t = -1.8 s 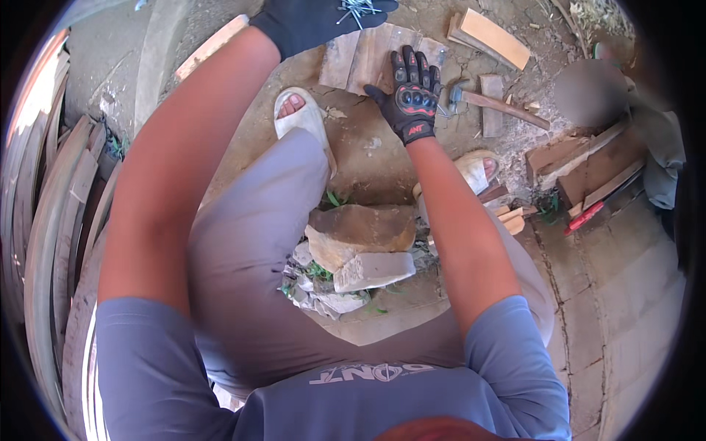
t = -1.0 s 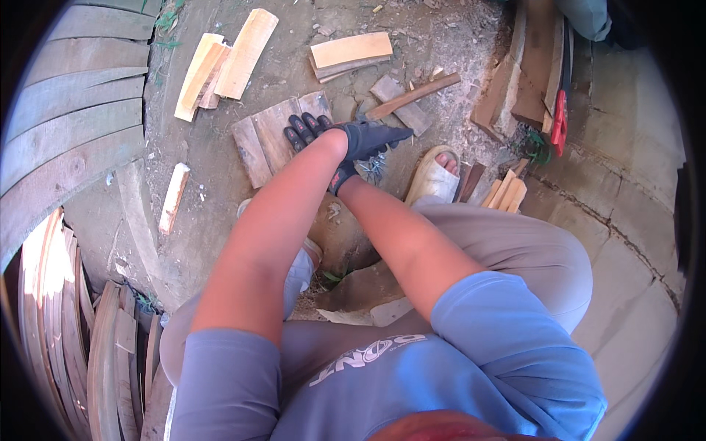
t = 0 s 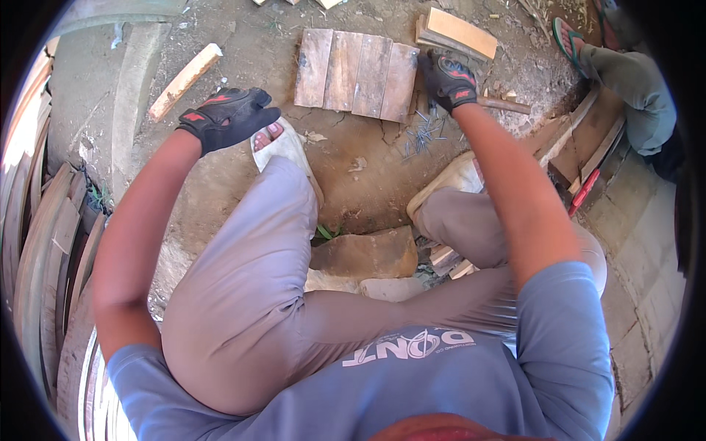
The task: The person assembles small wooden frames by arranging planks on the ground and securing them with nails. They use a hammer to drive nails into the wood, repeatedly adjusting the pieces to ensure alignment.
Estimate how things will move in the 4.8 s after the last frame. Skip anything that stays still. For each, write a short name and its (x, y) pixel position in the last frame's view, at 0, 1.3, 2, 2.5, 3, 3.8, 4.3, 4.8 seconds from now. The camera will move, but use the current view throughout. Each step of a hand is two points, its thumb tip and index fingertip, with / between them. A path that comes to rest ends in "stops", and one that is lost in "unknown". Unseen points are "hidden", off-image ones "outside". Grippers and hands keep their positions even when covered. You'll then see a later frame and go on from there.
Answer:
wooden frame with two rails: (355, 74) (332, 95) (322, 95) (325, 91) (321, 92) (324, 100) stops
flat whitish stone: (392, 289) (392, 289) (369, 300) (389, 290) (379, 286) (377, 292) (378, 296) (364, 294)
left hand: (273, 117)/(261, 110) (285, 110)/(282, 99) (266, 99)/(272, 97) (270, 95)/(273, 92) (271, 90)/(278, 92) (242, 153)/(235, 154) (241, 187)/(234, 193) (241, 185)/(232, 192)
right hand: (421, 60)/(429, 59) (422, 125)/(431, 128) (392, 315)/(398, 300) (359, 321)/(354, 313) (355, 312)/(354, 307) (432, 226)/(442, 214) (368, 306)/(390, 297) (337, 287)/(369, 293)

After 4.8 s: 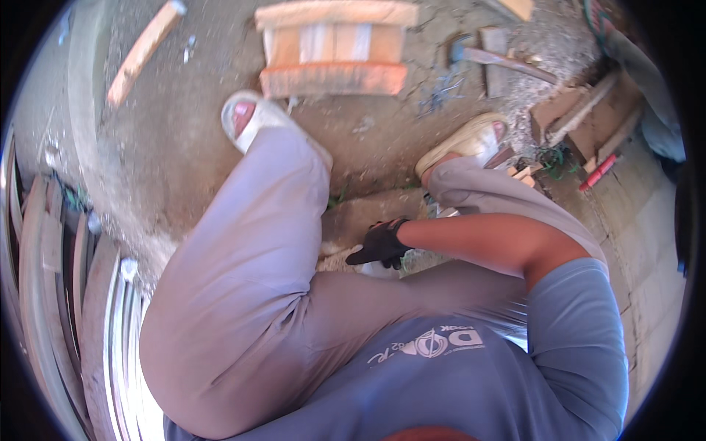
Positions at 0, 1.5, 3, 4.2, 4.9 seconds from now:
wooden frame with two rails: (334, 46) (334, 41) (322, 48) (313, 40) (313, 40)
short grey-brown plank: (495, 62) (405, 47) (403, 43) (394, 34) (394, 34)
short plank with an orange face: (516, 7) (516, 7) (516, 7) outside (347, 40)
left hand: (229, 163)/(219, 170) (332, 88)/(341, 54) (402, 17)/outside outside (357, 33)/(333, 29)
right hand: (348, 262)/(380, 264) (376, 73)/(412, 66) (386, 74)/(400, 58) (498, 10)/outside (434, 48)/(471, 33)

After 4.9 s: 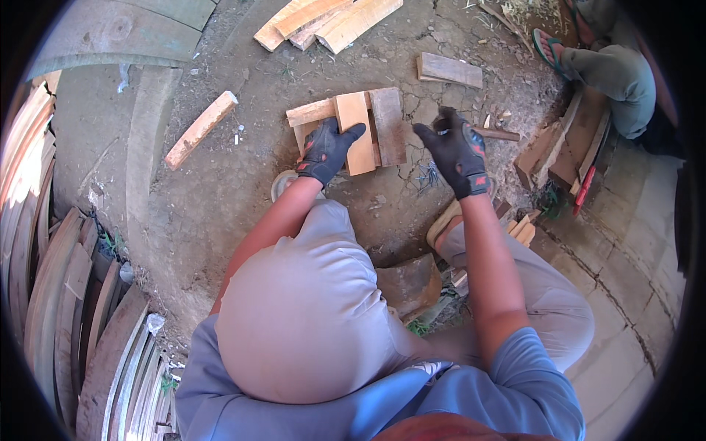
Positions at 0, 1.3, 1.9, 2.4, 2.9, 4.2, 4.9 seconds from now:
short plank with an orange face: (355, 132) (362, 131) (351, 128) (351, 128) (351, 128) (351, 128) (354, 156)
short grey plank: (451, 69) (444, 68) (313, 134) (333, 137) (334, 137) (327, 139) (327, 139)
short pale grey plank: (438, 78) (438, 78) (438, 78) (438, 78) (438, 78) (320, 130) (293, 131)
left hand: (363, 127)/(346, 126) (359, 126)/(342, 124) (320, 132)/(311, 127) (338, 129)/(329, 128) (340, 128)/(326, 131) (309, 146)/(310, 132) (288, 146)/(288, 137)
right hand: (417, 130)/(444, 112) (459, 71)/(454, 59) (329, 155)/(352, 128) (459, 103)/(478, 94) (450, 92)/(467, 85) (376, 120)/(385, 89) (381, 151)/(369, 125)

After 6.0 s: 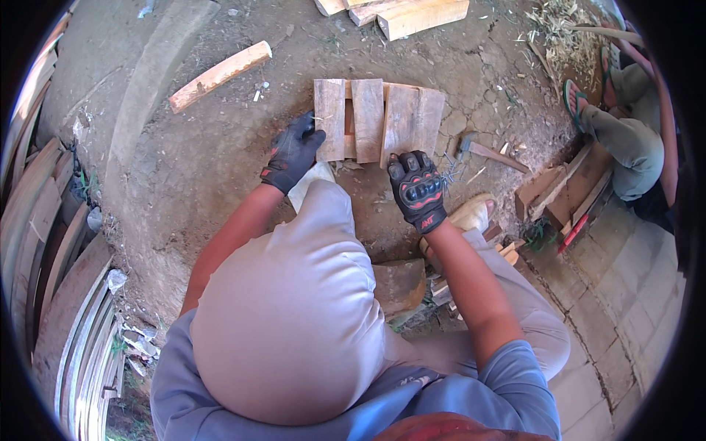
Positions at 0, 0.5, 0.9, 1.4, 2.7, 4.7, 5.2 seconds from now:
short pale grey plank: (329, 119) (336, 118) (340, 118) (337, 119) (330, 104) (336, 119) (338, 118)
left hand: (322, 134)/(316, 117) (331, 130)/(326, 118) (331, 128)/(325, 113) (330, 129)/(324, 116) (378, 165)/(402, 109) (314, 114)/(316, 108) (346, 130)/(330, 101)
right hand: (399, 175)/(393, 160) (382, 167)/(384, 114) (373, 156)/(354, 87) (363, 153)/(356, 87) (406, 132)/(429, 114) (429, 117)/(434, 111) (430, 122)/(432, 116)

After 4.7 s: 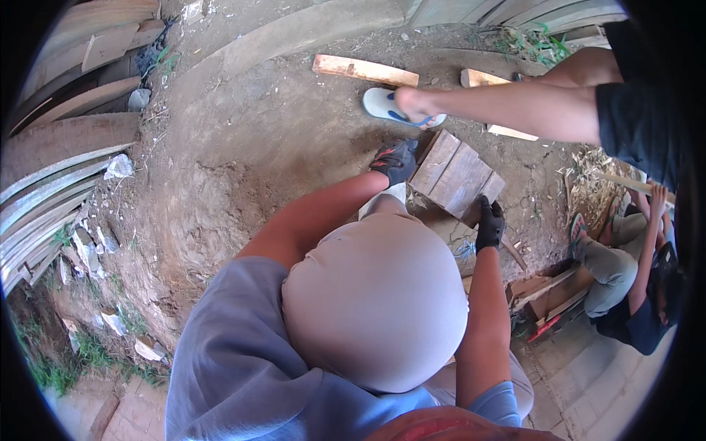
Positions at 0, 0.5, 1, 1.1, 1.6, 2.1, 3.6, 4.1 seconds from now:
left hand: (414, 150)/(414, 146) (432, 175)/(429, 148) (430, 171)/(427, 152) (422, 160)/(423, 146) (420, 194)/(421, 156) (422, 196)/(421, 162) (416, 195)/(416, 158) (412, 193)/(411, 157)

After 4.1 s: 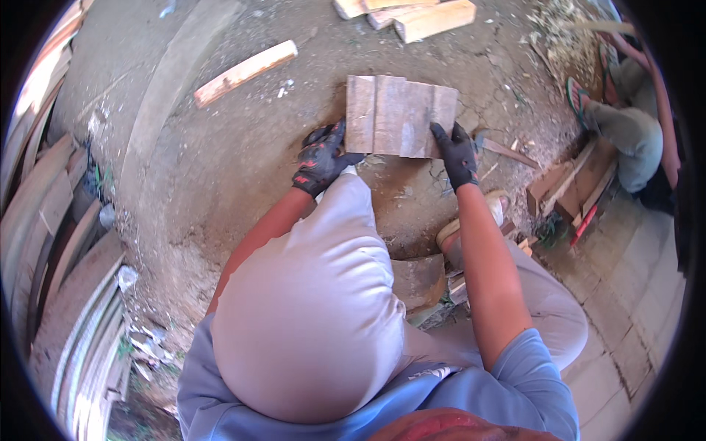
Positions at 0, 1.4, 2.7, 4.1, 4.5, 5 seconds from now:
short grey-brown plank: (442, 121) (442, 123) (438, 123) (444, 106) stops
short pale grey plank: (360, 114) (366, 104) (396, 108) stops
left hand: (363, 157)/(345, 119) (373, 127)/(325, 87) (418, 139)/(437, 79) (441, 167)/(464, 104) (432, 163)/(455, 141) (432, 162)/(453, 141)
right hand: (436, 127)/(442, 120) (431, 158)/(435, 155) (430, 148)/(440, 141) (478, 182)/(481, 181) (474, 184)/(476, 182) (454, 176)/(456, 174)

